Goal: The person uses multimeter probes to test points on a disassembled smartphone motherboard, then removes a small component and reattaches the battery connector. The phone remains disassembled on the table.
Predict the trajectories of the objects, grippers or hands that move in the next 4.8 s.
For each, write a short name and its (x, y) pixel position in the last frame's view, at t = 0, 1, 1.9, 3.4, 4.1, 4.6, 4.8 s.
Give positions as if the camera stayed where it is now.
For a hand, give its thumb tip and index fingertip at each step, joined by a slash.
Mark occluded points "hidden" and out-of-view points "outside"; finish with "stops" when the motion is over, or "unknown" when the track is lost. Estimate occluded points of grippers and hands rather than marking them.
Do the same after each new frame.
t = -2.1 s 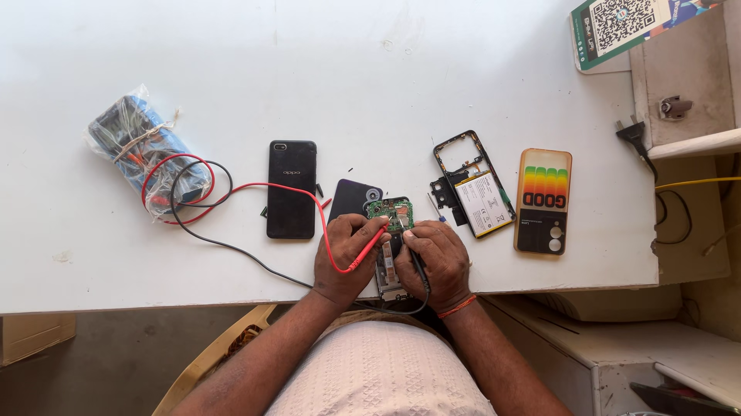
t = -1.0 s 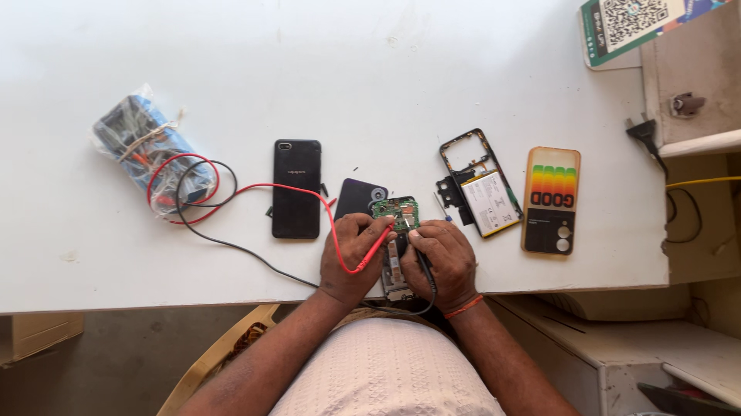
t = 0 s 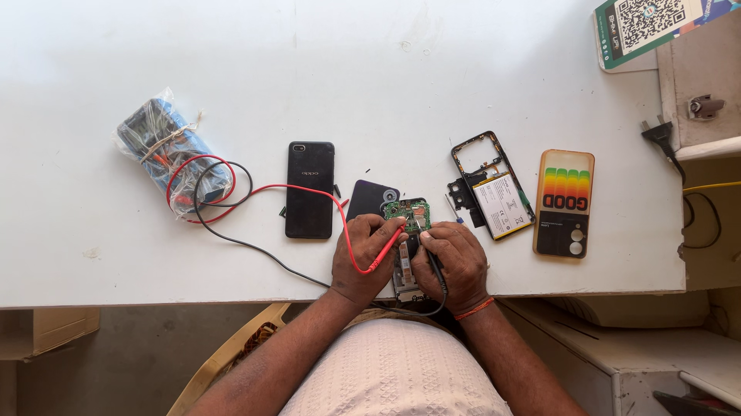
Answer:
red multimeter probe: (388, 247) (376, 218) (419, 246) (434, 243) (412, 251) stops
black multimeter probe: (435, 268) (417, 230) (461, 263) (470, 258) (463, 268) (460, 274) (458, 275)
left hand: (404, 239)/(401, 220) (392, 207)/(391, 192) (435, 234)/(433, 215) (449, 230)/(450, 214) (431, 239)/(427, 222) stops
right hand: (424, 244)/(423, 239) (409, 213)/(410, 206) (449, 249)/(453, 236) (460, 242)/(464, 230) (450, 249)/(453, 239) (449, 253)/(452, 243) (448, 254)/(450, 245)

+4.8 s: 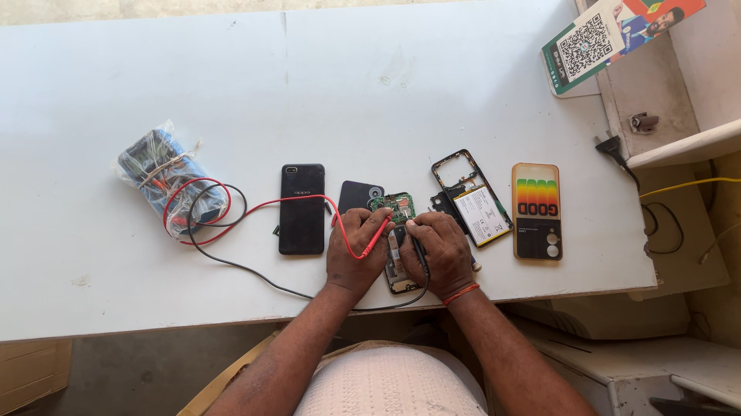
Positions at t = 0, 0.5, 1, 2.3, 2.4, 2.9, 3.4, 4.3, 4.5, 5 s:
red multimeter probe: (375, 238) (378, 240) (382, 239) (382, 243) (383, 244) (385, 243) (387, 246) (394, 247) stops
black multimeter probe: (419, 252) (422, 255) (425, 253) (424, 257) (425, 257) (426, 256) (428, 257) (434, 249) stops
left hand: (391, 226)/(388, 212) (392, 228)/(391, 214) (395, 227)/(394, 213) (398, 232)/(396, 215) (398, 232)/(397, 214) (399, 231)/(397, 215) (403, 233)/(400, 217) (409, 234)/(406, 218) stops
right hand: (409, 234)/(410, 226) (412, 236)/(412, 227) (415, 235)/(416, 227) (413, 238)/(414, 230) (414, 239)/(415, 230) (416, 238)/(417, 230) (419, 239)/(420, 231) (423, 237)/(426, 221) stops

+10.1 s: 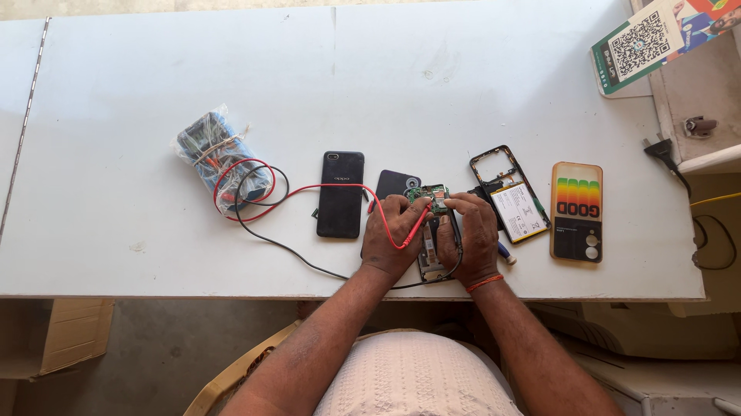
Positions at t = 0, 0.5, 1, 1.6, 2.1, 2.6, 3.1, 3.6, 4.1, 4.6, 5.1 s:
red multimeter probe: (415, 228) (415, 227) (412, 228) (400, 218) (403, 218) (404, 218) (401, 215) (403, 215) (402, 217) (403, 216) (398, 213)
right hand: (448, 219)/(449, 203) (446, 222)/(446, 207) (444, 222)/(448, 213) (439, 225)/(442, 217) stops

